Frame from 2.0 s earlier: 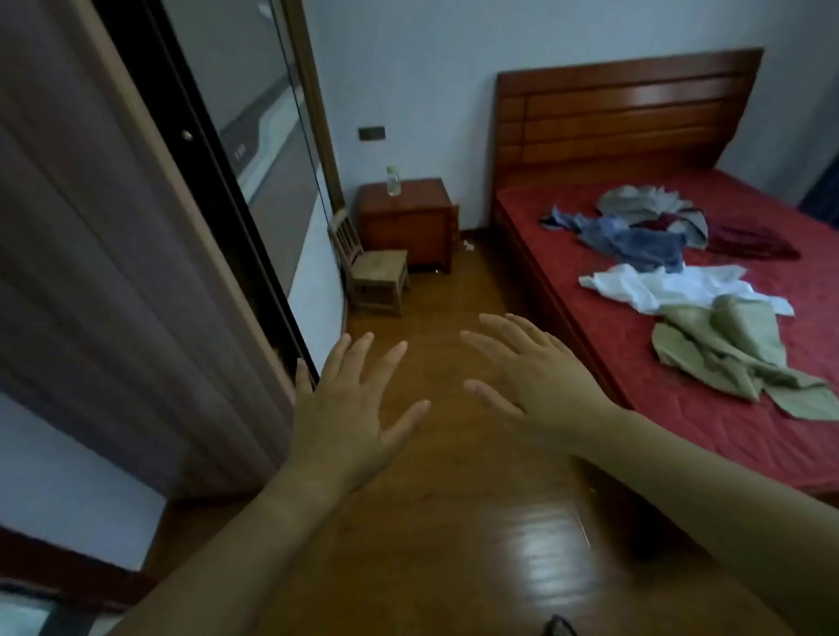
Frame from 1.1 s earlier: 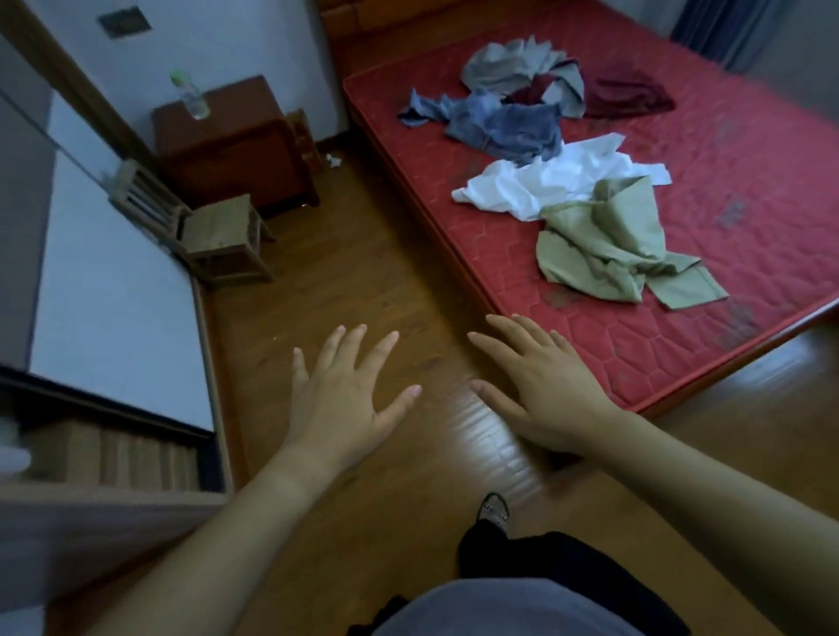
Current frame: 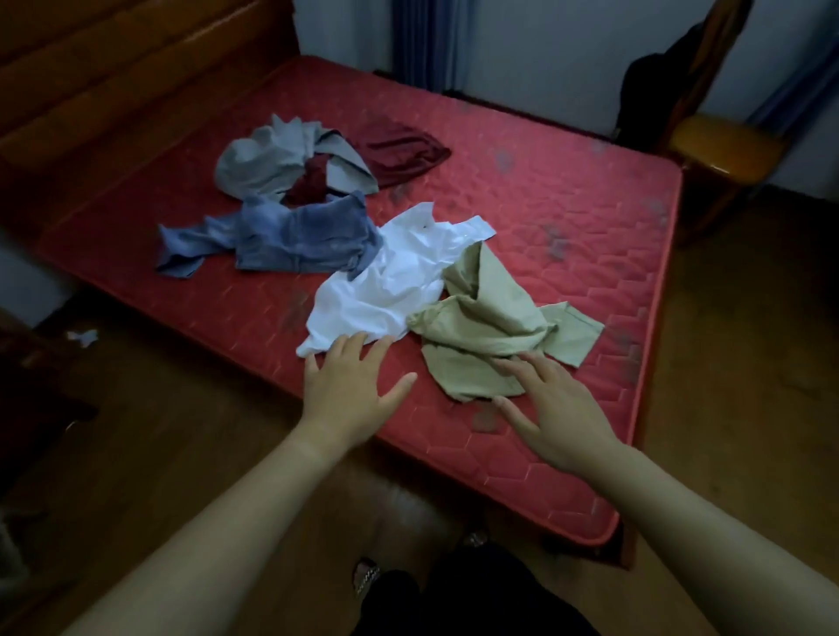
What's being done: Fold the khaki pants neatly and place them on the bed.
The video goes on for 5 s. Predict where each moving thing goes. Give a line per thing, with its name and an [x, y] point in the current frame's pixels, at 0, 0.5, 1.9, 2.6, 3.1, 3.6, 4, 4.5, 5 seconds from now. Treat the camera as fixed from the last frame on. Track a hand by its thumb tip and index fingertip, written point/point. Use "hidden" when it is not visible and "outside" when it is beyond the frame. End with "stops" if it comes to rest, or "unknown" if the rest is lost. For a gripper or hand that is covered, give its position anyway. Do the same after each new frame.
khaki pants: [492, 323] [492, 323] [507, 273] [519, 291] [518, 292] [519, 291] [516, 305] [517, 306] [523, 288]
left hand: [411, 373]/[388, 331] [460, 304]/[446, 286] [487, 266]/[493, 249] [491, 311]/[496, 296] [448, 323]/[470, 306] [469, 304]/[471, 305] [459, 354]/[473, 339] [459, 350]/[464, 335] [468, 300]/[466, 303]
right hand: [496, 396]/[501, 358] [521, 311]/[527, 291] [527, 290]/[542, 280] [556, 322]/[555, 318] [501, 357]/[516, 338] [554, 344]/[552, 342] [506, 376]/[514, 359] [532, 374]/[531, 363] [554, 329]/[553, 331]

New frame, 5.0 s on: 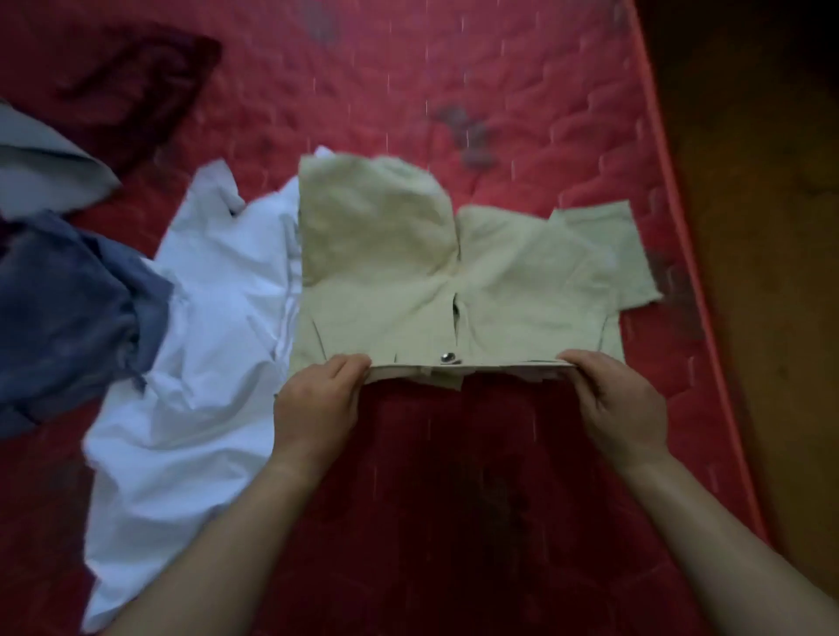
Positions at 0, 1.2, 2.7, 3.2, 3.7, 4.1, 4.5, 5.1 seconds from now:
khaki pants: [456, 275] hidden hidden hidden [509, 156] [470, 290] [465, 283] [480, 281]

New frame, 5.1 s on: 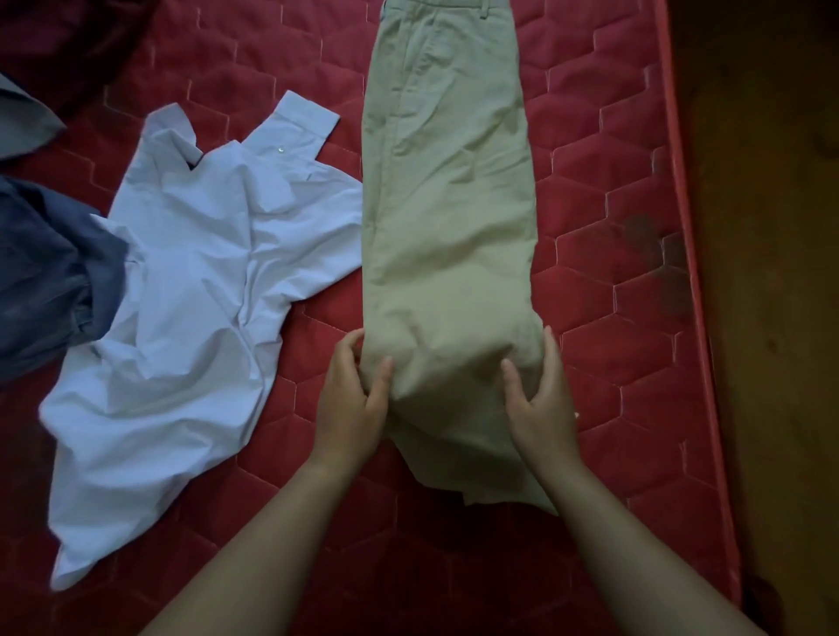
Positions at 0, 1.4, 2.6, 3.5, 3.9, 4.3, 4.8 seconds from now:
khaki pants: [452, 249] [449, 368] [443, 394] [437, 429] [436, 383] [439, 370] [437, 375]
left hand: [390, 359]/[367, 331] [383, 512]/[379, 459] [387, 530]/[369, 491] [379, 609]/[363, 548] [377, 539]/[361, 485] [379, 494]/[367, 453] [369, 507]/[357, 454]
right hand: [503, 362]/[541, 324] [539, 567]/[550, 542] [502, 537]/[527, 503] [537, 620]/[560, 578] [471, 518]/[487, 478] [455, 516]/[473, 468] [476, 512]/[511, 470]

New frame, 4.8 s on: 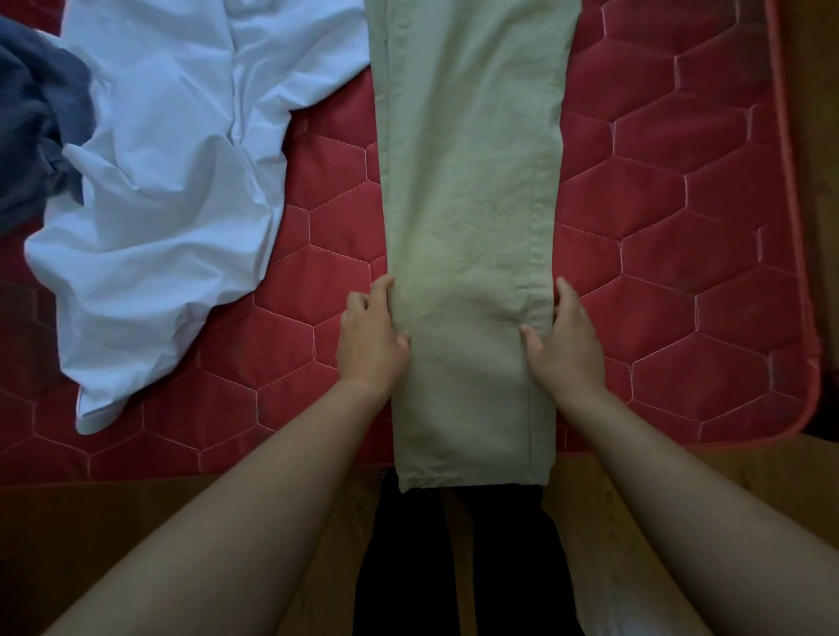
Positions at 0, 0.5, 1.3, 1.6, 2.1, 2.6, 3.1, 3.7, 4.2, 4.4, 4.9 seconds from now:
khaki pants: [472, 164] [478, 29] outside outside [492, 95] [492, 77] [497, 2] outside [490, 54] stops
left hand: [406, 328]/[387, 273] [413, 234]/[377, 161] [415, 67]/[372, 37] [426, 121]/[387, 83] [426, 221]/[400, 202] [423, 176]/[418, 182] outside outside [416, 46]/[396, 42] [435, 83]/[403, 57] [431, 145]/[406, 85]
right hand: [524, 323]/[561, 275] [593, 222]/[630, 182] [522, 27]/outside [527, 97]/[558, 58] [555, 225]/[583, 198] [542, 156]/[564, 140] outside outside outside [544, 46]/[571, 30] [539, 136]/[595, 88]

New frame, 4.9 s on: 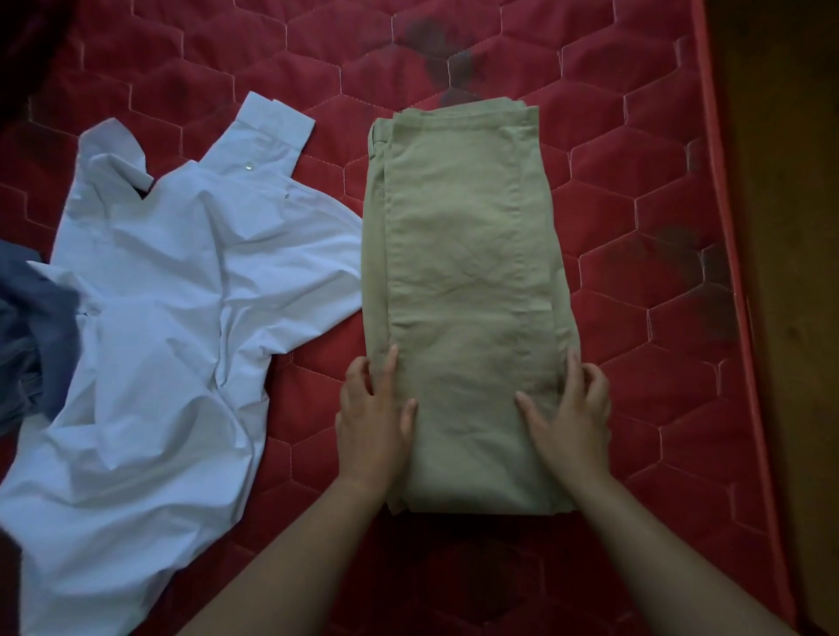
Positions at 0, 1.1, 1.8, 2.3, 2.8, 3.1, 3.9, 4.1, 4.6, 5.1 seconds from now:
khaki pants: [469, 315] [487, 275] [485, 275] [472, 288] [471, 355] [460, 351] [462, 374] [458, 365] [505, 412] [546, 434]
left hand: [413, 401]/[390, 343] [395, 511]/[392, 509] [427, 518]/[435, 467] [425, 517]/[417, 508] [405, 333]/[386, 353] [417, 340]/[363, 261] [440, 320]/[431, 277] [432, 332]/[409, 289] [496, 399]/[475, 355] [590, 451]/[581, 393]
right hand: [519, 392]/[572, 348] [459, 478]/[466, 424] [491, 492]/[493, 437] [547, 533]/[545, 518] [601, 333]/[603, 319] [529, 339]/[572, 274] [478, 311]/[498, 264] [488, 321]/[522, 273] [572, 410]/[608, 357] [648, 450]/[683, 401]

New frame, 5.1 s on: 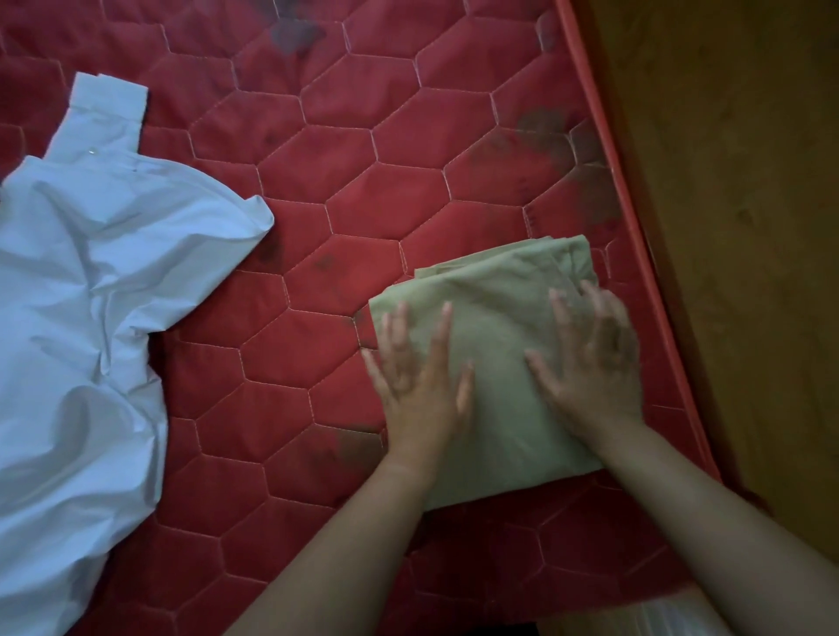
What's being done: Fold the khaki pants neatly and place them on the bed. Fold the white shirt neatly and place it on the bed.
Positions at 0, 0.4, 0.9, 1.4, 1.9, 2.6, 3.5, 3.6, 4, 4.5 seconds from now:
khaki pants: [498, 370] [506, 371] [570, 356] stops
white shirt: [85, 328] [85, 328] [85, 328] [127, 334] [100, 336] [194, 285] [128, 266] [132, 268] [149, 260] [163, 273]
left hand: [469, 360]/[443, 301] [460, 368]/[442, 320] [183, 392]/[167, 352] outside outside [38, 444]/[33, 404] [115, 270]/[119, 267] [123, 258]/[126, 257] [127, 345]/[186, 349] [167, 450]/[196, 418]
right hand: [529, 346]/[558, 288] [491, 363]/[510, 312] [243, 401]/[263, 345] [36, 440]/[60, 380] [32, 347]/[33, 349] [171, 423]/[211, 370] [208, 419]/[233, 402] [152, 433]/[204, 399] [240, 409]/[232, 410] [281, 439]/[309, 405]

